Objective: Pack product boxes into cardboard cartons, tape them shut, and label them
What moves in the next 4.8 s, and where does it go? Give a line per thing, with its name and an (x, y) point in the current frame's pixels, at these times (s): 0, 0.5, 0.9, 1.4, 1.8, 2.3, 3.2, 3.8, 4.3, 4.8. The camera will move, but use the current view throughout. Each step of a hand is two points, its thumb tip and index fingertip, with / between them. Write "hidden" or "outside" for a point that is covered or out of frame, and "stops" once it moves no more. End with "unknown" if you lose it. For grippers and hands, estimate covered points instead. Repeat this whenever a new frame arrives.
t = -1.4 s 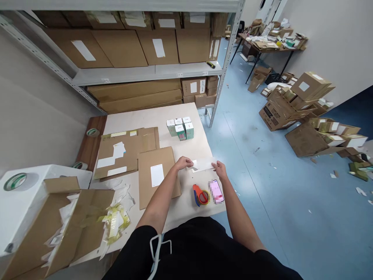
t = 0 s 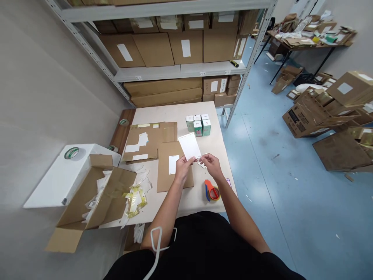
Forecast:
white adhesive label: (189, 146) (188, 148) (189, 149) (192, 162) (185, 167) (155, 185) outside outside outside outside
left hand: (196, 157)/(194, 155) (194, 158)/(192, 157) (194, 160)/(191, 157) (194, 164)/(196, 163) (186, 169)/(187, 167) (149, 194)/(152, 189) outside/(68, 266) outside outside outside
right hand: (201, 158)/(201, 159) (200, 160)/(200, 161) (199, 161)/(199, 162) (195, 164)/(195, 166) (186, 168)/(186, 170) (149, 192)/(152, 192) outside outside outside/(78, 279) unknown

